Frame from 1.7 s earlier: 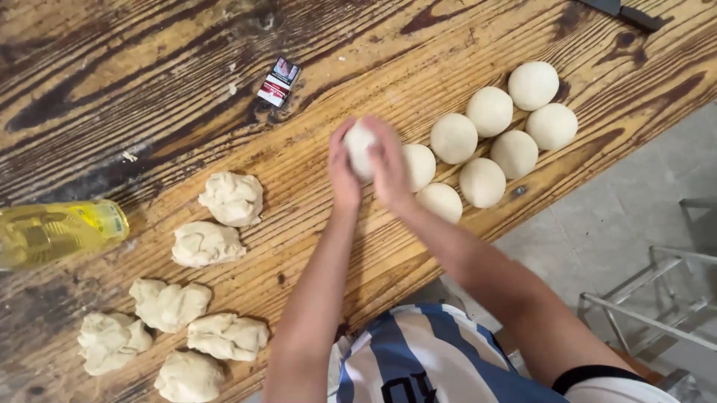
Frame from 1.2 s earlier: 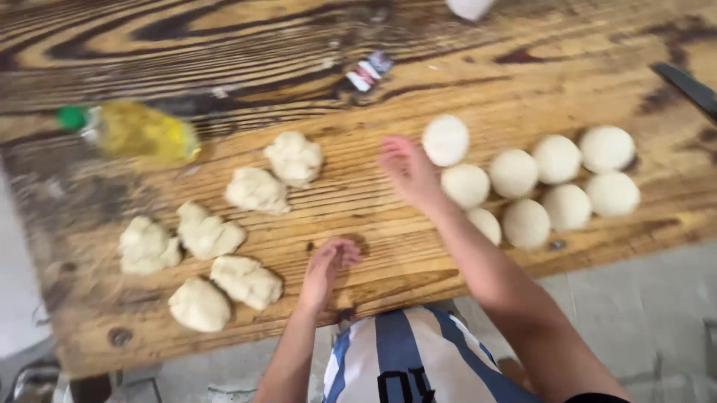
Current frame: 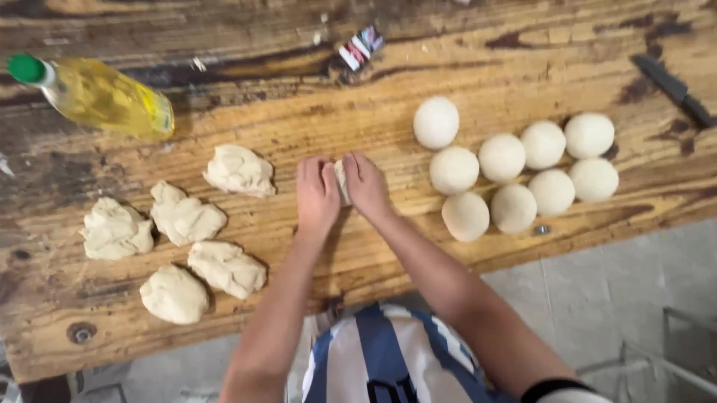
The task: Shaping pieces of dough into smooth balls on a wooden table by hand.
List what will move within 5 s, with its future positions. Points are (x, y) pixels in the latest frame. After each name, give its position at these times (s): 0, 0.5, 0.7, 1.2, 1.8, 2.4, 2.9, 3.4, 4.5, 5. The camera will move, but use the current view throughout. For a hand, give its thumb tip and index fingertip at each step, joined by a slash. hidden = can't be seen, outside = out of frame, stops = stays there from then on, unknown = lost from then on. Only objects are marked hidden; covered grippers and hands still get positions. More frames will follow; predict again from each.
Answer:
pale dough piece: (341, 182) (340, 179) (352, 197) (339, 179) (345, 206) (339, 188) (345, 208) (345, 213) (359, 206) (339, 182)
left hand: (331, 169)/(333, 171) (323, 171)/(334, 167) (336, 175)/(341, 181) (333, 167)/(337, 159) (334, 184)/(335, 192) (331, 188)/(328, 178) (330, 202)/(338, 194) (335, 206)/(343, 206) (348, 197)/(350, 196) (332, 184)/(336, 158)
right hand: (345, 161)/(343, 167) (358, 163)/(349, 162) (355, 168)/(350, 175) (357, 163)/(351, 163) (350, 171)/(346, 181) (351, 166)/(338, 170) (364, 186)/(349, 187) (347, 193)/(344, 197) (363, 184)/(360, 193) (325, 186)/(318, 163)

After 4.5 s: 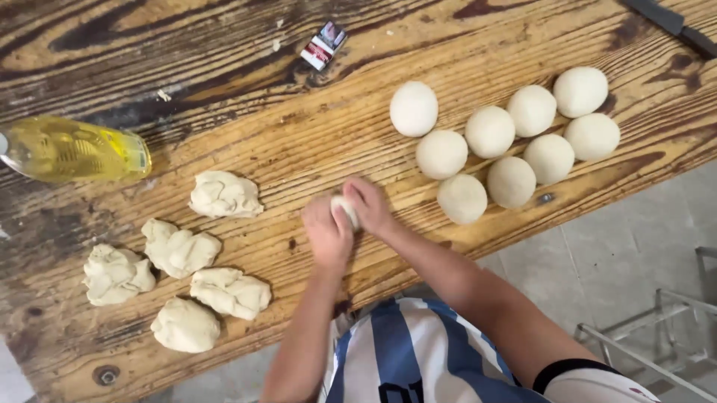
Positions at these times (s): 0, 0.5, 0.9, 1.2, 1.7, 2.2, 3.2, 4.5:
pale dough piece: (344, 210) (320, 194) (317, 207) (329, 189) (314, 231) (333, 191) (459, 77) (469, 79)
pale dough piece: (225, 195) (225, 195) (225, 195) (225, 195) (225, 195) (225, 195) (225, 195) (288, 247)
left hand: (331, 204)/(334, 201) (310, 195)/(311, 166) (314, 202)/(313, 179) (319, 185)/(316, 160) (316, 212)/(303, 189) (314, 208)/(306, 184) (396, 90)/(410, 78) (261, 248)/(261, 236)
right hand: (345, 186)/(344, 196) (305, 197)/(293, 175) (315, 202)/(306, 176) (316, 189)/(304, 163) (308, 210)/(304, 197) (323, 194)/(310, 171) (485, 50)/(470, 45) (289, 274)/(286, 241)

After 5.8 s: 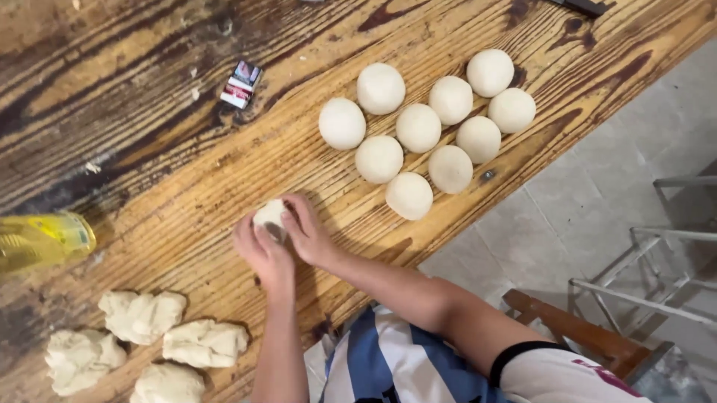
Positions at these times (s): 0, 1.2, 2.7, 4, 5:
pale dough piece: (271, 219) (293, 239) (304, 244) (287, 214) (262, 224)
left hand: (254, 234)/(258, 220) (255, 229)/(265, 224) (278, 226)/(287, 232) (242, 200)/(254, 193) (235, 225)/(252, 215)
right hand: (288, 216)/(283, 207) (293, 202)/(293, 216) (293, 211)/(295, 218) (278, 185)/(275, 189) (264, 204)/(256, 202)

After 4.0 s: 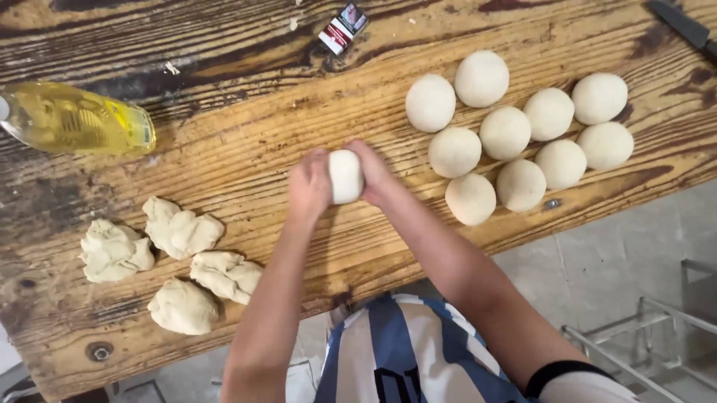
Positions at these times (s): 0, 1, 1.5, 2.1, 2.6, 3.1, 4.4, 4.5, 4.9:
pale dough piece: (344, 176) (320, 178) (335, 184) (337, 174) (335, 163) (364, 179) (335, 217) (351, 207) (335, 200)
left hand: (314, 149)/(324, 146) (302, 172)/(318, 166) (315, 177)/(327, 173) (321, 172)/(328, 166) (332, 165)/(328, 152) (343, 175)/(348, 153) (329, 217)/(323, 187) (346, 211)/(339, 182) (300, 219)/(304, 188)
right hand: (346, 144)/(340, 147) (335, 160)/(325, 155) (347, 163)/(335, 170) (352, 157)/(347, 160) (345, 166)/(344, 158) (353, 164)/(350, 148) (341, 220)/(338, 191) (354, 218)/(349, 190) (371, 184)/(356, 166)

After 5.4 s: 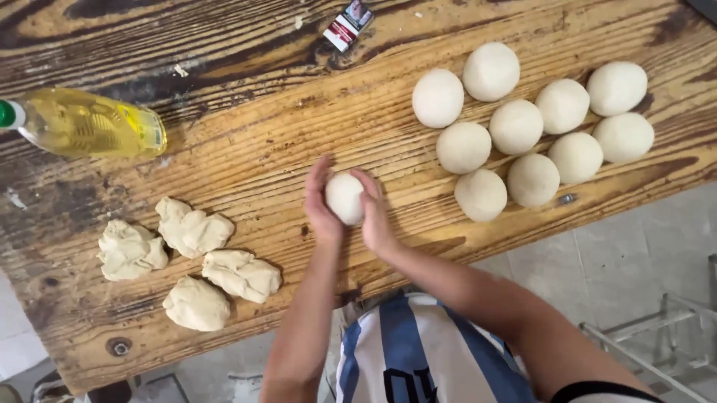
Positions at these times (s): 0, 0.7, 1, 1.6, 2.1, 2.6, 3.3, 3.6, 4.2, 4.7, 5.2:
pale dough piece: (347, 198) (480, 143) (551, 45) (558, 48) stops
pale dough piece: (242, 275) (242, 275) (242, 275) (242, 275) (233, 285) (341, 173) (329, 175) (341, 183) (323, 155) (332, 158) (341, 164)
left hand: (300, 194)/(311, 162) (403, 190)/(406, 154) (370, 227)/(377, 220) (265, 322)/(266, 310) (226, 290)/(247, 271) (317, 175)/(329, 159) (311, 175)/(322, 173) (313, 168)/(323, 164) (305, 153)/(327, 149) (317, 156)/(316, 142) (317, 148)/(324, 148)
right hand: (371, 186)/(355, 167) (518, 100)/(487, 98) (583, 25)/(583, 5) (363, 182)/(355, 170) (245, 307)/(241, 281) (341, 180)/(344, 158) (331, 169)/(331, 161) (333, 156)/(331, 165) (325, 150)/(321, 141) (350, 141)/(344, 140) (355, 141)/(343, 149)

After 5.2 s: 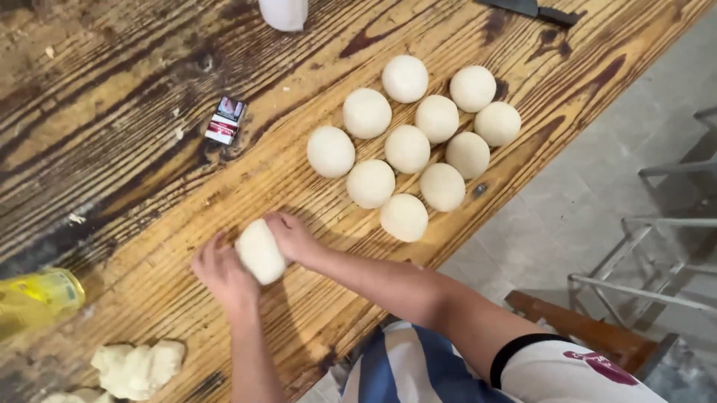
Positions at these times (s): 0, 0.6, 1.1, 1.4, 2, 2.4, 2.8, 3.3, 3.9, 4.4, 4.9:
pale dough piece: (261, 251) (248, 248) (264, 249) (266, 254) (275, 248) (269, 252) (267, 261) (282, 239) (299, 257) (302, 262) (299, 272)
left hand: (231, 246)/(241, 243) (236, 257)/(241, 242) (248, 253)/(256, 244) (243, 247)/(256, 243) (246, 249)/(254, 241) (255, 254)/(256, 243) (246, 261)/(248, 254) (269, 250)/(272, 241) (276, 257)/(291, 253) (285, 260)/(295, 261) (287, 265)/(294, 263)
right hand: (265, 225)/(259, 236) (261, 229)/(255, 231) (266, 227)/(262, 233) (262, 226)/(259, 230) (278, 224)/(271, 232) (273, 232)/(270, 235) (278, 222)/(275, 236) (282, 236)/(278, 231) (297, 244)/(294, 248) (296, 249)/(293, 251) (295, 250)/(295, 259)

